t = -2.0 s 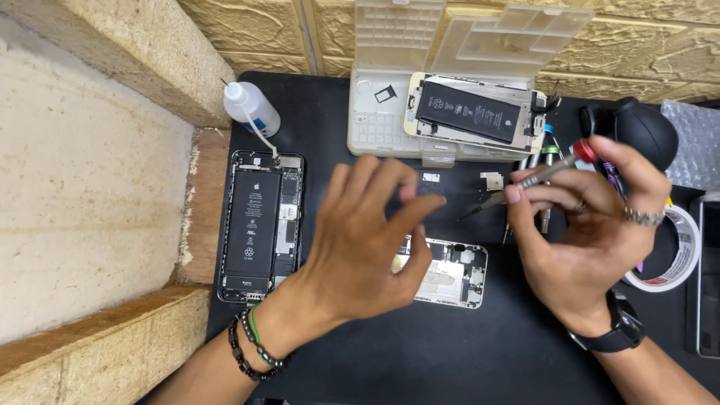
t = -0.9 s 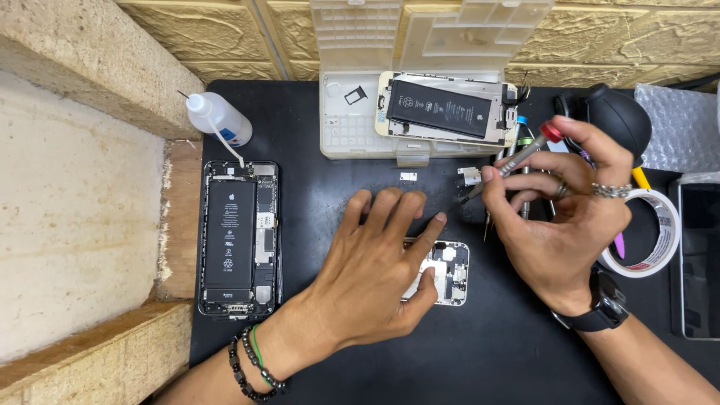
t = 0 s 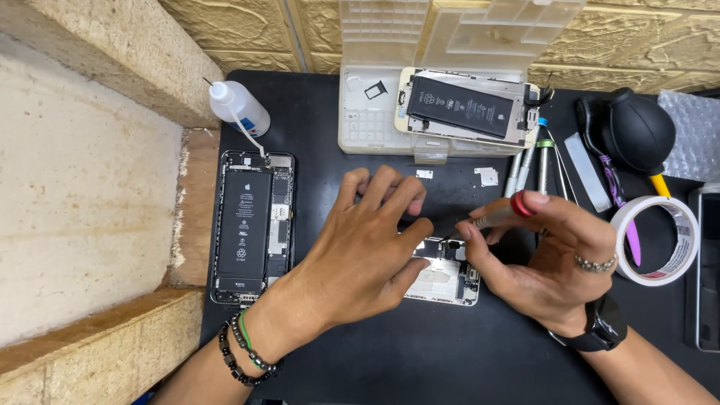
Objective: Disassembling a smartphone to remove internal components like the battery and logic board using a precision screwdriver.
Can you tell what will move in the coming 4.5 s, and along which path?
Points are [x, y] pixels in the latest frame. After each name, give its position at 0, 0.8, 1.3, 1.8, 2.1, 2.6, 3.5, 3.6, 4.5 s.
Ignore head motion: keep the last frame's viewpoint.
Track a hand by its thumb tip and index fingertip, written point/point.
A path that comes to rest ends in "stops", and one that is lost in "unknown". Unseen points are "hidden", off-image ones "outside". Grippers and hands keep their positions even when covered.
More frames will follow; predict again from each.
red-capped precision screwdriver: [491, 217] [477, 215] [478, 216] [480, 192] [483, 212] [508, 174] [585, 229] [568, 210] [568, 210]
left hand: [425, 262]/[409, 242] [419, 255]/[405, 243] [421, 257]/[414, 243] [422, 257]/[412, 245] [424, 259]/[398, 241] [403, 322]/[384, 225] [396, 309]/[392, 234] [395, 307]/[392, 234] [414, 291]/[391, 224]
right hand: [464, 222]/[535, 195] [458, 227]/[513, 198] [459, 224]/[521, 204] [468, 208]/[523, 166] [466, 218]/[536, 199] [498, 183]/[562, 143] [573, 198]/[587, 159] [597, 192]/[610, 165] [490, 144]/[508, 113]

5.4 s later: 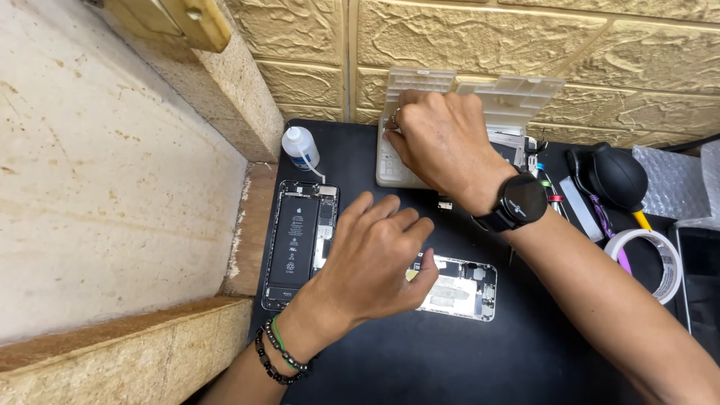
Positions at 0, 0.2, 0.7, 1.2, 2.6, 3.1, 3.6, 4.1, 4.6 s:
opened silver phone chassis without battery: [446, 286] [446, 286] [446, 286] [447, 278] [472, 272] [468, 267] stops
small metal SIM ejector pin: hidden hidden hidden [477, 183] [480, 237] [475, 234] stops
left hand: [427, 250]/[408, 251] [426, 249]/[408, 249] [428, 284]/[410, 224] [412, 310]/[405, 244] [462, 262]/[443, 259] [459, 257]/[440, 251] stops
right hand: [388, 127]/[424, 136] [415, 130]/[425, 146] [388, 120]/[404, 112] [475, 183]/[471, 186] [474, 239]/[468, 235] [468, 245]/[465, 232] [468, 247]/[464, 238] stops

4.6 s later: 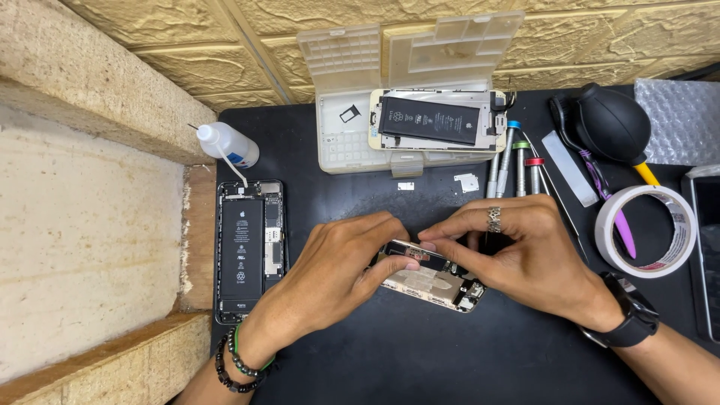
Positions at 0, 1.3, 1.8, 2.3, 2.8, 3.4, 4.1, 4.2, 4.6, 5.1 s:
left hand: [418, 261]/[399, 252] [418, 263]/[410, 243] [420, 271]/[414, 249] [423, 274]/[416, 251] [423, 274]/[413, 251] [422, 274]/[413, 248] [424, 273]/[415, 251] [425, 274]/[418, 248] [424, 275]/[415, 249] [425, 275]/[408, 258]
right hand: [426, 244]/[421, 239] [428, 247]/[410, 234] [430, 248]/[413, 246] [430, 251]/[421, 242] [430, 254]/[421, 237] [428, 247]/[428, 238] [440, 248]/[423, 248] [444, 252]/[427, 249] stops

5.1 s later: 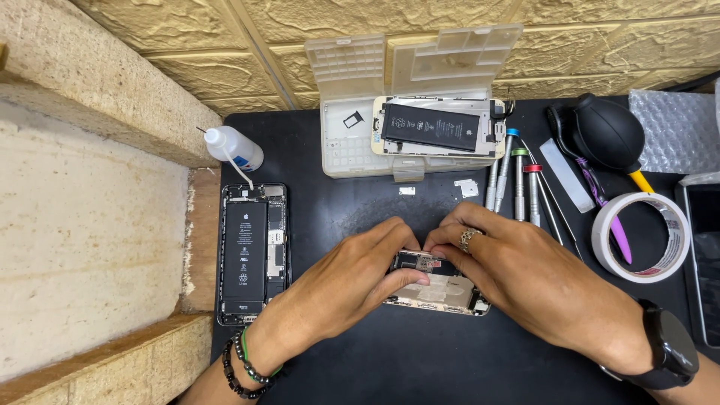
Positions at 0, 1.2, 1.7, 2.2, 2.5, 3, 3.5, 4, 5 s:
silver SIM card tray: hidden [443, 216] [422, 159] [387, 126] [420, 125] [355, 141] [336, 123] stops
left hand: [425, 278]/[409, 261] [426, 278]/[415, 252] [420, 268]/[405, 262] [416, 265]/[398, 270] [418, 266]/[396, 273] [418, 269]/[398, 272] [416, 269]/[398, 272] [417, 269]/[398, 271] [411, 267]/[399, 256]
right hand: [442, 258]/[424, 249] [459, 213]/[452, 204] [435, 157]/[428, 150] [393, 115]/[399, 106] [430, 113]/[441, 104] [358, 129]/[366, 123] [333, 112]/[354, 104] [349, 106]/[347, 97] [446, 281]/[443, 238]

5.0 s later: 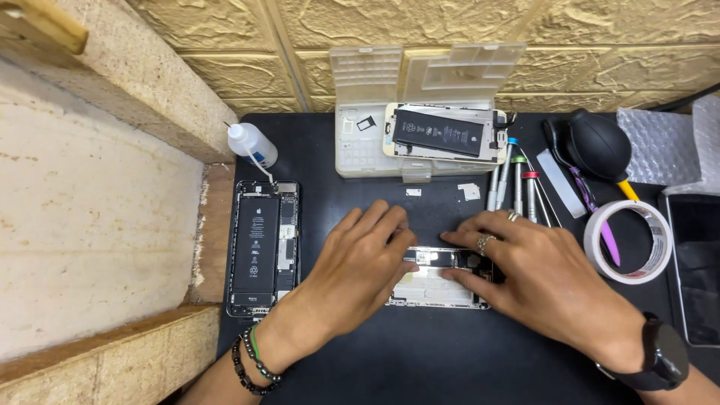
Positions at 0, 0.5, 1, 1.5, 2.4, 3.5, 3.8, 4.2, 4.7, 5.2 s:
left hand: [414, 262]/[404, 251] [416, 260]/[410, 250] [407, 258]/[395, 257] [407, 273]/[396, 251] [412, 317]/[404, 248] [412, 317]/[400, 250] [411, 315]/[400, 250] [412, 316]/[400, 250] [402, 318]/[405, 244] [386, 306]/[398, 246]
right hand: [447, 276]/[444, 236] [445, 271]/[451, 247] [441, 266]/[443, 247] [432, 265]/[432, 249] [440, 264]/[445, 244] [437, 272]/[451, 251] [435, 268]/[451, 246] [436, 268]/[451, 244] stops

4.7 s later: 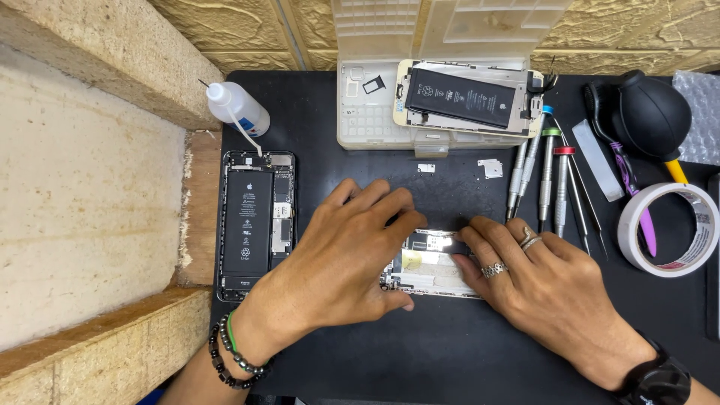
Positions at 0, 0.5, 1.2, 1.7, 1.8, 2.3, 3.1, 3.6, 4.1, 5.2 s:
opened silver phone chassis without battery: [442, 264] [437, 263] [432, 270] [428, 277] [427, 278] [422, 276] stops
left hand: [409, 309]/[417, 230] [392, 296]/[408, 231] [363, 266]/[421, 207] [358, 256]/[420, 204] [355, 252]/[420, 198] [378, 241]/[368, 212] [366, 214]/[399, 212] [408, 202]/[393, 210] [409, 205]/[392, 210] [404, 196]/[387, 211]
right hand: [452, 254]/[470, 229] [449, 257]/[468, 226] [426, 305]/[471, 242] [412, 321]/[472, 263] [412, 333]/[472, 265] [440, 348]/[465, 265] [413, 345]/[464, 265] [407, 337]/[459, 259] [449, 302]/[479, 258] [567, 188]/[583, 205]

